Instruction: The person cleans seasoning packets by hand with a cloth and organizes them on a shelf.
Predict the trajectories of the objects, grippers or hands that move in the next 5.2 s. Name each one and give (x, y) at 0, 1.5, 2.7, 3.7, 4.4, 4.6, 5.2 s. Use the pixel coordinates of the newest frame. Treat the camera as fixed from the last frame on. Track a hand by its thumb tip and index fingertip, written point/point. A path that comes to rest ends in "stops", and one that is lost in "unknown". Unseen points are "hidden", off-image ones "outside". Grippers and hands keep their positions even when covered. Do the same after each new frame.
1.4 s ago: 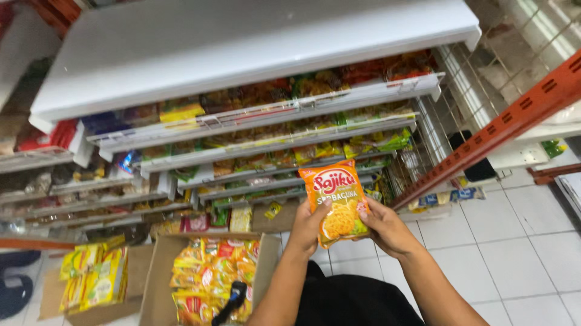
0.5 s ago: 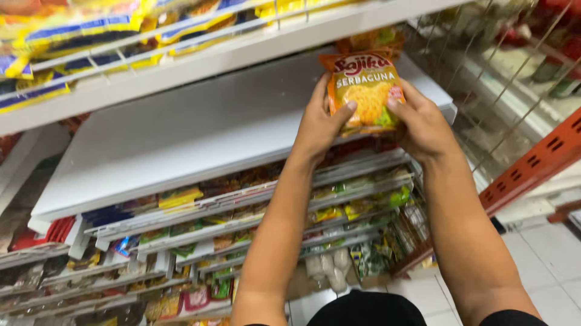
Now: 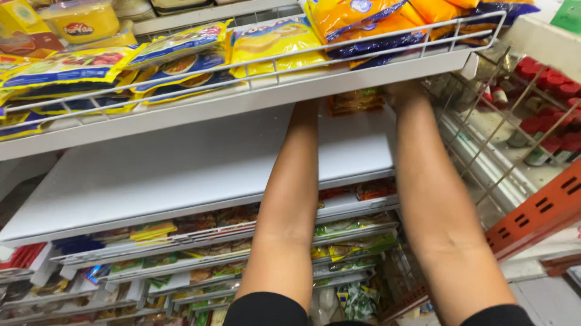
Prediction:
left hand: (331, 53)/(323, 42) (328, 60)/(319, 55) outside outside outside outside outside
right hand: (376, 66)/(381, 64) (359, 87)/(367, 75) outside outside outside outside outside

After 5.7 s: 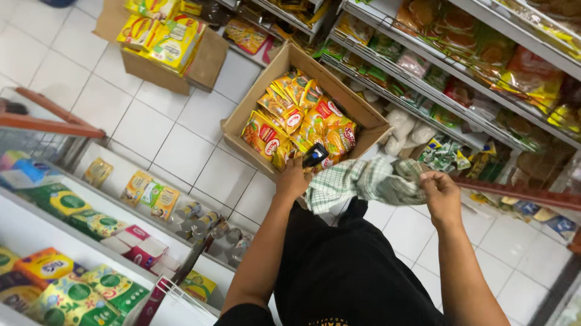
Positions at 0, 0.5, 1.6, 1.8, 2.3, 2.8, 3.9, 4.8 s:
green and white checked cloth: (365, 182) (346, 205) (359, 204) (356, 202) (379, 183) (473, 253) (462, 226) (458, 202)
black handheld barcode scanner: (313, 156) (304, 160) (271, 144) (264, 136) (283, 150) stops
yellow Sasa seasoning packet: (310, 168) (310, 168) (310, 168) (310, 168) (314, 153) (369, 207) (360, 163) (382, 147)
left hand: (312, 173)/(299, 155) (296, 169)/(292, 164) (290, 152)/(283, 156) (290, 141)/(291, 138) (296, 133)/(297, 119) (398, 191)/(396, 182) (347, 153)/(377, 143) (366, 151)/(405, 149)
right hand: (423, 176)/(423, 176) (382, 247)/(386, 257) (400, 229)/(402, 241) (401, 219)/(403, 224) (428, 186)/(416, 182) (424, 200)/(429, 182) (476, 183)/(472, 169) (378, 218)/(386, 180)

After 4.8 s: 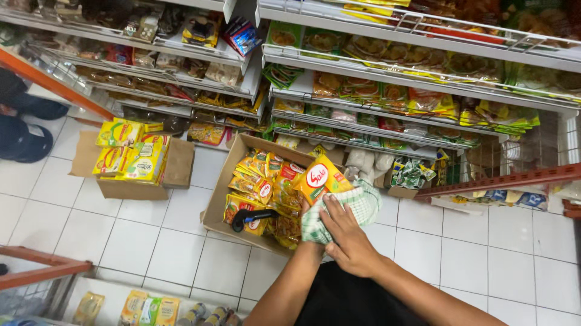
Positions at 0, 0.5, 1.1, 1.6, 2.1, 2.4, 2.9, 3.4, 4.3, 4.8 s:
green and white checked cloth: (350, 208) (353, 263) (351, 210) (327, 220) (316, 240) (334, 220) (317, 231) (338, 209) (298, 210) (287, 209)
yellow Sasa seasoning packet: (324, 186) (355, 217) (364, 248) (330, 196) (352, 207) (338, 195) (357, 219) (304, 201) (290, 211) (272, 188)
left hand: (304, 193)/(332, 182) (335, 205)/(361, 200) (356, 208)/(375, 204) (327, 198)/(346, 190) (329, 201)/(350, 195) (340, 197)/(346, 183) (333, 196)/(353, 193) (274, 195)/(302, 178) (271, 208)/(295, 179) (291, 214)/(290, 192)
right hand: (326, 245)/(323, 210) (366, 199)/(356, 186) (362, 217)/(355, 187) (337, 241)/(328, 209) (358, 195)/(348, 191) (345, 227)/(338, 200) (357, 191)/(359, 176) (339, 200)/(331, 194) (300, 210)/(300, 180) (280, 259)/(276, 225)

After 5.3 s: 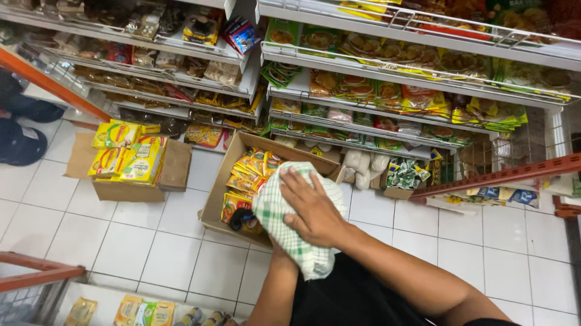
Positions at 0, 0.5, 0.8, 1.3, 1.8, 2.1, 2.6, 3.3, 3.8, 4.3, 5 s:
green and white checked cloth: (292, 217) (311, 214) (312, 233) (357, 190) (308, 213) (308, 213) (319, 198) (311, 205) (314, 210) (308, 221) (313, 231)
yellow Sasa seasoning packet: (273, 201) (283, 217) (277, 225) (283, 214) (286, 193) (292, 192) (295, 211) (297, 193) (299, 181) (285, 198) (283, 211)
left hand: (267, 207)/(285, 182) (244, 220)/(280, 181) (243, 210)/(287, 180) (267, 199)/(297, 170) (295, 205)/(309, 192) (292, 220)/(299, 198) (263, 197)/(296, 172) (300, 195)/(321, 174) (301, 194)/(317, 175) (313, 192)/(318, 171) (249, 206)/(295, 181)
right hand: (284, 219)/(282, 185) (310, 192)/(312, 182) (310, 216)/(303, 214) (384, 174)/(369, 172) (294, 265)/(286, 229) (296, 258)/(287, 224) (308, 219)/(311, 185) (311, 233)/(317, 200) (294, 258)/(290, 220) (323, 210)/(324, 194) (328, 219)/(323, 218)

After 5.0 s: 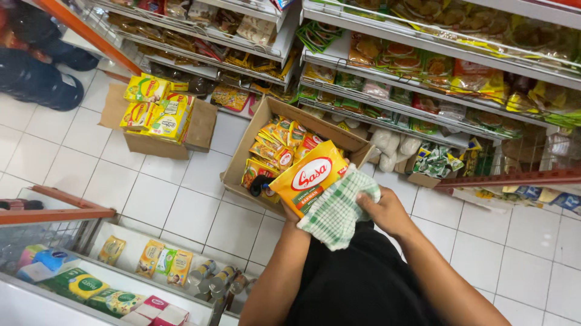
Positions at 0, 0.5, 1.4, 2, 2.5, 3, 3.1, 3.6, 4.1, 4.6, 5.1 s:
green and white checked cloth: (339, 206) (335, 209) (364, 205) (387, 189) (392, 193) (403, 199) (409, 205) (408, 197) (408, 205) (422, 198) (437, 192)
yellow Sasa seasoning packet: (311, 181) (307, 178) (340, 187) (372, 160) (383, 160) (411, 160) (423, 166) (409, 163) (403, 174) (429, 165) (432, 166)
left hand: (278, 172)/(328, 153) (275, 171)/(322, 152) (326, 185)/(354, 163) (365, 165)/(393, 150) (374, 162)/(402, 149) (394, 165)/(422, 156) (401, 164)/(428, 157) (397, 168)/(424, 161) (388, 173)/(412, 164) (400, 175)/(422, 164) (423, 174)/(431, 166)
right hand: (356, 196)/(351, 195) (355, 195)/(349, 204) (374, 181)/(368, 185) (409, 176)/(398, 174) (414, 171)/(401, 175) (427, 177)/(415, 180) (434, 177)/(420, 180) (431, 169)/(419, 178) (424, 170)/(409, 175) (439, 165)/(430, 165) (461, 157)/(447, 161)

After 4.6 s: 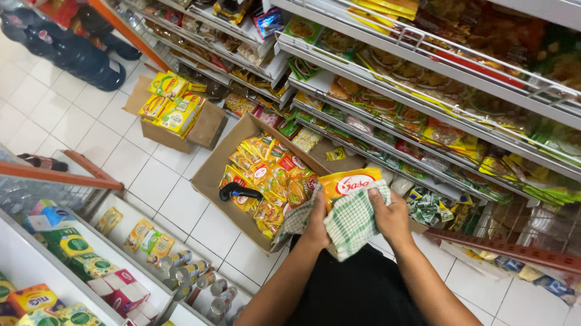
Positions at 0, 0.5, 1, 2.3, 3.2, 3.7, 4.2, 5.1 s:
green and white checked cloth: (352, 219) (369, 216) (386, 222) (377, 220) (355, 208) (359, 194) (352, 220) (341, 211)
yellow Sasa seasoning packet: (350, 187) (361, 190) (378, 198) (359, 214) (340, 184) (354, 193) (337, 195) (332, 185)
left hand: (321, 192)/(348, 185) (350, 196)/(363, 190) (373, 202)/(387, 199) (361, 204)/(378, 205) (339, 186)/(363, 183) (345, 195)/(367, 187) (308, 180)/(329, 181) (320, 182)/(346, 173)
right hand: (371, 190)/(367, 190) (394, 186)/(384, 188) (412, 189)/(401, 191) (407, 183)/(396, 193) (352, 205)/(356, 176) (372, 184)/(375, 162) (357, 212)/(354, 202) (341, 198)/(347, 171)

